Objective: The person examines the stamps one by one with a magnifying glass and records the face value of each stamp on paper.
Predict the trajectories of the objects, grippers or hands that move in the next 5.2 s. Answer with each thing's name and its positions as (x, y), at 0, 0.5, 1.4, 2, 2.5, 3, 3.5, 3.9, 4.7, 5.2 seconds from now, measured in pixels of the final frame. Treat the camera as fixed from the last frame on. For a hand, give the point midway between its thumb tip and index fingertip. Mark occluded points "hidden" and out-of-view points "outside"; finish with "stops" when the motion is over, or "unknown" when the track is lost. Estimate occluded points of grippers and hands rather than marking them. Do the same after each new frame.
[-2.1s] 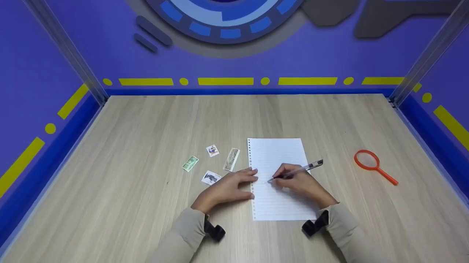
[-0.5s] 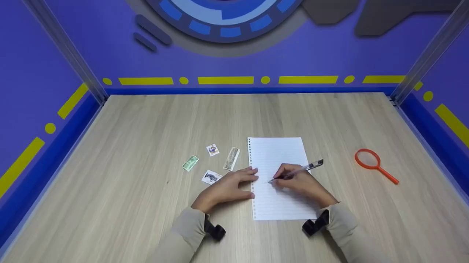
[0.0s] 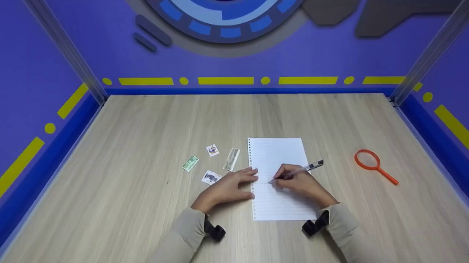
clear pen with black grip: (296, 172) (296, 173) (297, 172) (298, 168) (300, 167) (308, 164) (320, 162) (331, 160) (349, 158) (351, 162)
right hand: (277, 183) (279, 185) (279, 184) (278, 181) (280, 178) (286, 174) (298, 171) (308, 166) (325, 160) (328, 161)

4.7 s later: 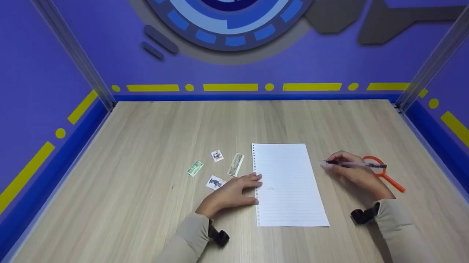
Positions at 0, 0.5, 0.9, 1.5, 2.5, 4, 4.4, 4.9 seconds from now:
clear pen with black grip: (354, 164) (355, 168) (355, 171) (341, 184) stops
right hand: (330, 166) (333, 167) (334, 168) (337, 170) (336, 169) (351, 162) (360, 163) (369, 164)

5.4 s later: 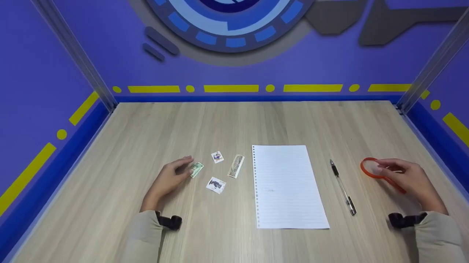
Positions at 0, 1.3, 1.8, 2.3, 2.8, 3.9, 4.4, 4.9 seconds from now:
orange magnifying glass: (380, 173) (380, 174) (379, 174) (378, 174) (376, 171) (353, 158) (329, 151) (295, 148)
right hand: (378, 169) (384, 178) (384, 181) (383, 180) (380, 176) (359, 164) (336, 157) (303, 151)

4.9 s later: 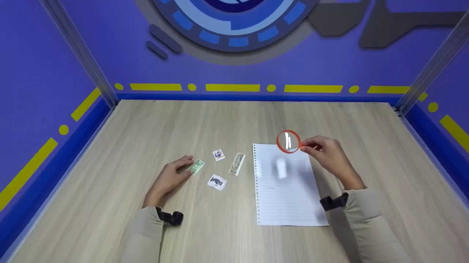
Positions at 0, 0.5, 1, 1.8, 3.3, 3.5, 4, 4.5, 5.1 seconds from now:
orange magnifying glass: (297, 145) (266, 149) (236, 155) (207, 162) (207, 167) (212, 164) (230, 158) (252, 153) (284, 147)
right hand: (304, 150) (272, 153) (243, 159) (214, 166) (215, 170) (219, 169) (237, 163) (259, 158) (290, 153)

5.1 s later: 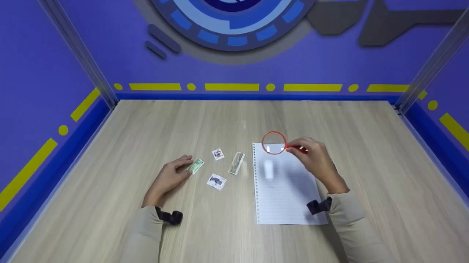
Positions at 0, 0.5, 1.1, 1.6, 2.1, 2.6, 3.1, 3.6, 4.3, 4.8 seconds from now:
orange magnifying glass: (283, 146) (316, 145) (357, 151) (378, 158) (386, 165) (386, 171) stops
right hand: (289, 152) (323, 151) (362, 158) (382, 167) (388, 173) (390, 177) (389, 178) (391, 175) (384, 167) (365, 165)

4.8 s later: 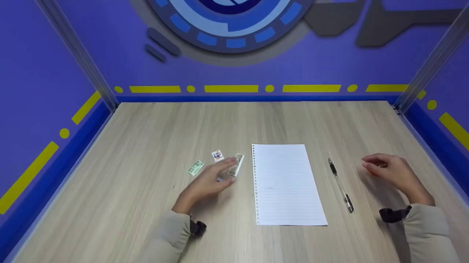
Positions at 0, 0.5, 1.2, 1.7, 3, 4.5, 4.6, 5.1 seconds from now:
clear pen with black grip: (340, 185) (340, 185) (340, 185) (340, 185) (343, 185) (341, 177) stops
left hand: (238, 173) (256, 182) (265, 189) (265, 194) (264, 195) unknown
right hand: (364, 165) (351, 167) (340, 170) (336, 172) (333, 172) (333, 162) stops

